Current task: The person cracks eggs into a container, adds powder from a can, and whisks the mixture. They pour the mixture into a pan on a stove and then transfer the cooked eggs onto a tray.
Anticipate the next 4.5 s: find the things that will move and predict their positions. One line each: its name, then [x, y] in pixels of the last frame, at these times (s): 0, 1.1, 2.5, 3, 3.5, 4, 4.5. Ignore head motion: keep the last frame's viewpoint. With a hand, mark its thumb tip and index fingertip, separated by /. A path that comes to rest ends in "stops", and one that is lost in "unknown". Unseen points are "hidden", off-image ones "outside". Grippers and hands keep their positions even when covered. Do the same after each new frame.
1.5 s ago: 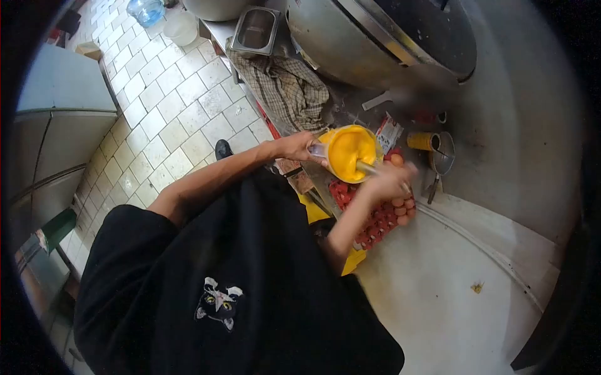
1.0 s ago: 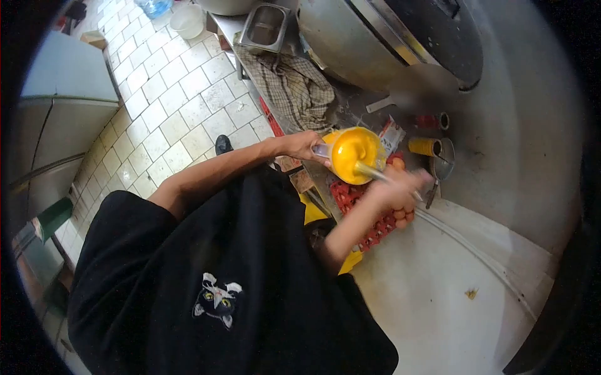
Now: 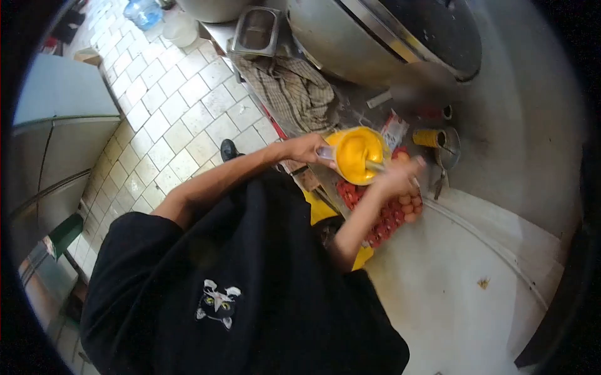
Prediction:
metal balloon whisk: [377, 168] [380, 172] [380, 171] [374, 169] [383, 176] [389, 179] [379, 170]
left hand: [335, 169]/[326, 163] [334, 171]/[326, 165] [332, 170]/[329, 166] [326, 167]/[322, 163] [322, 165]/[322, 160] [319, 165]/[319, 160] [320, 160]/[323, 156]
right hand: [433, 172]/[422, 172] [435, 174]/[418, 173] [425, 175]/[419, 175] [427, 180]/[418, 180] [445, 195]/[430, 198] [434, 180]/[424, 178] [440, 177]/[426, 175]

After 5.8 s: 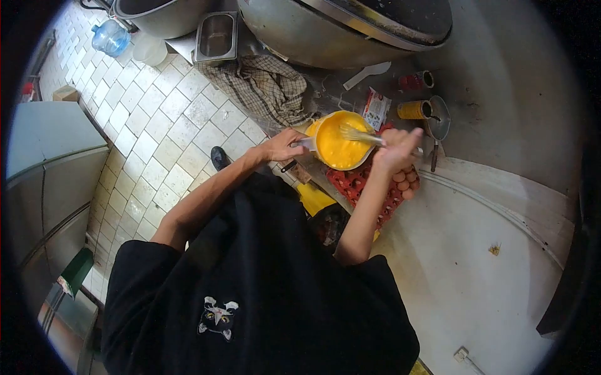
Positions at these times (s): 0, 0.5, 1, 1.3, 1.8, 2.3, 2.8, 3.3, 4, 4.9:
clear plastic measuring jug: [342, 141] [342, 141] [342, 141] [342, 140] [341, 140] [341, 139] [318, 144] [144, 106] hidden hidden
metal balloon whisk: [370, 139] [376, 139] [370, 151] [375, 148] [381, 151] [371, 154] [425, 174] hidden hidden hidden
left hand: [306, 150]/[300, 149] [306, 150]/[301, 148] [303, 149]/[301, 148] [308, 133]/[298, 147] [305, 127]/[299, 148] [306, 131]/[302, 147] [280, 133]/[278, 150] [100, 118]/[116, 125] unknown
right hand: [419, 130]/[402, 150] [438, 132]/[419, 152] [428, 132]/[412, 158] [425, 146]/[406, 165] [456, 158]/[433, 176] [436, 152]/[414, 169] [574, 232]/[526, 263] unknown

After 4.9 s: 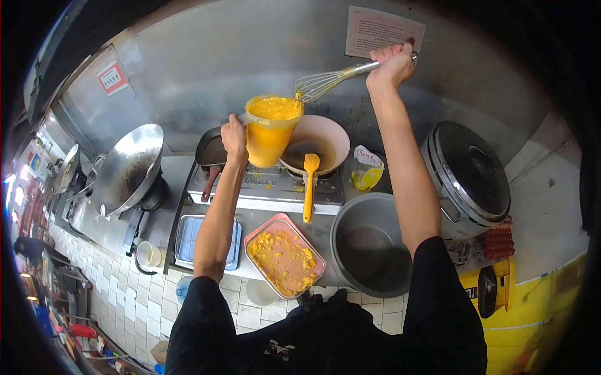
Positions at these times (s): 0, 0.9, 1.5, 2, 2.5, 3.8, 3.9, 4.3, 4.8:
clear plastic measuring jug: [271, 129] [274, 127] [276, 124] [279, 122] [282, 118] [285, 109] [284, 107] [287, 107] [288, 112]
metal balloon whisk: [347, 73] [330, 127] [335, 128] [341, 130] [341, 133] [340, 137] stops
left hand: [233, 116]/[243, 127] [243, 107]/[249, 119] [253, 97]/[256, 110] [262, 91]/[261, 103] [273, 88]/[268, 98] [295, 81]/[284, 87] [296, 80]/[285, 86] [303, 85]/[292, 91] [284, 85]/[276, 94]
right hand: [409, 40]/[400, 57] [379, 115]/[369, 118] [384, 123]/[372, 125] [385, 125]/[375, 129] [386, 128]/[376, 131] [385, 134]/[374, 137] stops

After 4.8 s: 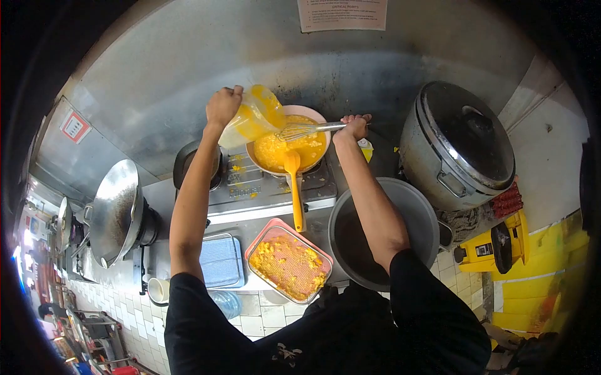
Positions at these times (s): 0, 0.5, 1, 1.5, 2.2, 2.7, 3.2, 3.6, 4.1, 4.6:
clear plastic measuring jug: [251, 115] [239, 113] [238, 125] [259, 110] [212, 176] [203, 257] [205, 307] [209, 302] [301, 309] [467, 337]
metal balloon whisk: [318, 128] [322, 119] [323, 89] [278, 78] [227, 205] [210, 273] [212, 320] [216, 321] [288, 328] [456, 348]
pink tray with wire mesh strainer: [288, 262] [288, 262] [288, 262] [288, 262] [288, 262] [287, 262] [290, 270] [304, 292] [367, 338] [464, 352]
left hand: [237, 87]/[233, 98] [196, 112]/[206, 124] [203, 131]/[220, 140] [220, 117]/[240, 127] [168, 178]/[181, 181] [176, 291]/[185, 291] [181, 336]/[185, 329] [175, 319]/[182, 317] [266, 328]/[252, 315] [452, 337]/[447, 338]
right hand: [370, 114]/[358, 119] [378, 106]/[363, 110] [391, 77]/[376, 83] [305, 24]/[299, 37] [322, 281]/[320, 281] [329, 270]/[330, 267] [326, 284]/[324, 281] [339, 310]/[339, 304] [396, 350]/[392, 345] [464, 367]/[461, 363]

